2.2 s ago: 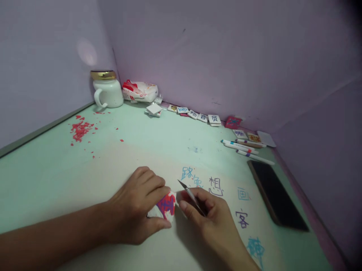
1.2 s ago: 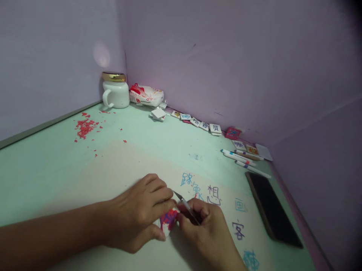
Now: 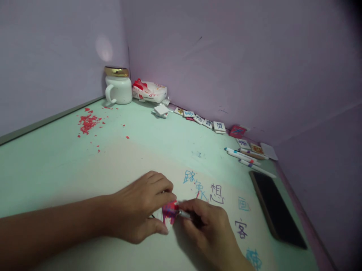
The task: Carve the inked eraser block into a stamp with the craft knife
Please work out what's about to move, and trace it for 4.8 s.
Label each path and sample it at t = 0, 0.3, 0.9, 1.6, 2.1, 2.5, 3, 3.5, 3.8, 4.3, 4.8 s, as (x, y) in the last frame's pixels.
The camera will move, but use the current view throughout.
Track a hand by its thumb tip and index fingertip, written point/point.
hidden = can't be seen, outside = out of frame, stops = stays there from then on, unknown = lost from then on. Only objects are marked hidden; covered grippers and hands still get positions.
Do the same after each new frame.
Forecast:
white eraser block with red and purple ink: (167, 213) (168, 213) (168, 212) (168, 213) (168, 212) (164, 200) (163, 197) stops
craft knife: (188, 215) (192, 202) (190, 206) (185, 206) (188, 193) (195, 194) (188, 200) (183, 200) (184, 201) (185, 205) (188, 202)
left hand: (166, 224)/(177, 207) (165, 225)/(177, 206) (166, 228)/(176, 208) (166, 228)/(175, 205) (166, 228)/(174, 205) (164, 209)/(168, 194) (163, 202)/(171, 191) (161, 200)/(172, 187) (159, 200)/(171, 187) stops
right hand: (187, 218)/(174, 214) (186, 204)/(179, 209) (184, 208)/(180, 217) (191, 215)/(179, 209) (188, 197)/(183, 198) (193, 198)/(187, 194) (192, 204)/(184, 197) (190, 206)/(180, 197) (190, 205)/(181, 201) (190, 207)/(182, 208) (193, 205)/(183, 204)

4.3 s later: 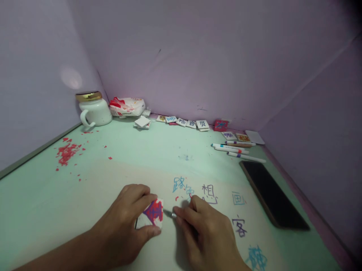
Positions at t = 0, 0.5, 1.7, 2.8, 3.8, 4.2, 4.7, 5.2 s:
white eraser block with red and purple ink: (152, 214) (152, 213) (152, 214) (154, 221) (151, 213) stops
craft knife: (176, 217) (178, 213) (177, 216) (190, 203) (178, 219) (179, 220) stops
left hand: (148, 218)/(158, 201) (148, 219)/(159, 202) (149, 219)/(160, 202) (149, 222)/(157, 209) (153, 218)/(160, 203) (153, 217)/(160, 201) stops
right hand: (181, 218)/(175, 221) (183, 216)/(174, 216) (181, 216)/(174, 220) (193, 206)/(185, 202) (181, 219)/(174, 220) (182, 219)/(181, 228) (183, 221)/(181, 229) (183, 224)/(180, 228)

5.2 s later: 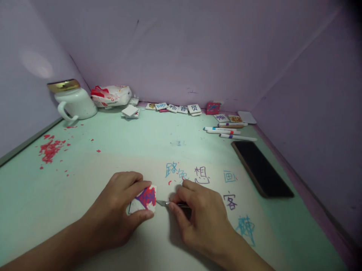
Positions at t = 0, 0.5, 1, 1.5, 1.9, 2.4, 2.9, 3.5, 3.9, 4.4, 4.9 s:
craft knife: (173, 204) (172, 206) (172, 206) (173, 206) (186, 182) (173, 205) (172, 206) (172, 209) (172, 207) stops
left hand: (147, 204)/(151, 185) (147, 203)/(150, 185) (147, 204)/(151, 186) (149, 205)/(151, 186) (146, 210)/(149, 185) (145, 209)/(150, 191) stops
right hand: (175, 205)/(173, 209) (176, 206)/(173, 210) (176, 207)/(174, 211) (177, 208)/(177, 213) (188, 185)/(186, 191) (174, 205)/(174, 209) (172, 206)/(173, 210) (172, 207)/(175, 215) (173, 210)/(174, 214) (170, 203)/(170, 209) (172, 206)/(173, 211)

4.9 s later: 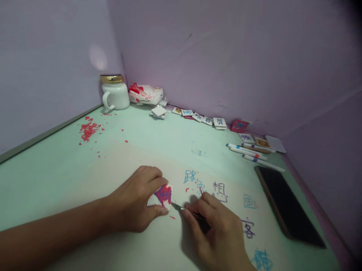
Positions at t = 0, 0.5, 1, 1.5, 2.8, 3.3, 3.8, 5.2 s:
white eraser block with red and purple ink: (161, 196) (161, 196) (162, 194) (163, 200) (165, 203) (168, 203) stops
craft knife: (187, 211) (186, 218) (191, 207) (205, 206) (189, 221) (188, 218) (184, 216) (182, 216)
left hand: (162, 204)/(167, 191) (160, 203)/(167, 190) (162, 205)/(168, 186) (156, 203)/(174, 189) (157, 216)/(169, 195) (162, 220)/(171, 193) stops
right hand: (189, 212)/(188, 217) (187, 214)/(190, 223) (191, 207)/(188, 211) (205, 202)/(195, 197) (191, 226)/(186, 220) (189, 217)/(184, 213) (189, 216)/(183, 212) (194, 219)/(181, 216)

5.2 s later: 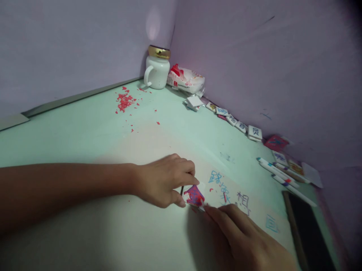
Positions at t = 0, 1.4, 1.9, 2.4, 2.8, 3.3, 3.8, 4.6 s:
white eraser block with red and purple ink: (193, 195) (193, 193) (187, 187) stops
craft knife: (208, 212) (209, 214) (210, 212) (214, 209) (212, 202) (211, 204) (211, 214) (212, 211)
left hand: (184, 206)/(197, 188) (184, 202)/(196, 186) (184, 201)/(196, 178) (184, 194)/(195, 181) (187, 193)/(193, 183) (185, 193)/(193, 183) (185, 193)/(192, 182) (188, 196)/(193, 181)
right hand: (224, 220)/(205, 211) (213, 211)/(205, 217) (213, 210)/(206, 216) (217, 207)/(208, 210) (217, 202)/(207, 204) (216, 203)/(207, 205) (216, 213)/(206, 215) (215, 210)/(207, 210)

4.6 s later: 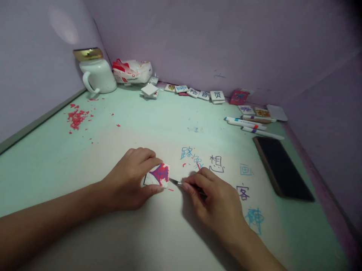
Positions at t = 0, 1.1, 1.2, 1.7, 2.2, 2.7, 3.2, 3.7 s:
craft knife: (186, 186) (185, 187) (184, 186) (184, 188) (190, 179) (184, 185) stops
left hand: (161, 182)/(163, 168) (154, 183)/(162, 171) (153, 183)/(161, 171) (153, 183)/(163, 171) (151, 182)/(160, 168) (156, 184)/(163, 167) stops
right hand: (187, 184)/(183, 187) (188, 185)/(182, 189) (187, 186)/(182, 189) (188, 186)/(183, 191) (193, 179)/(188, 184) (188, 186)/(182, 184) stops

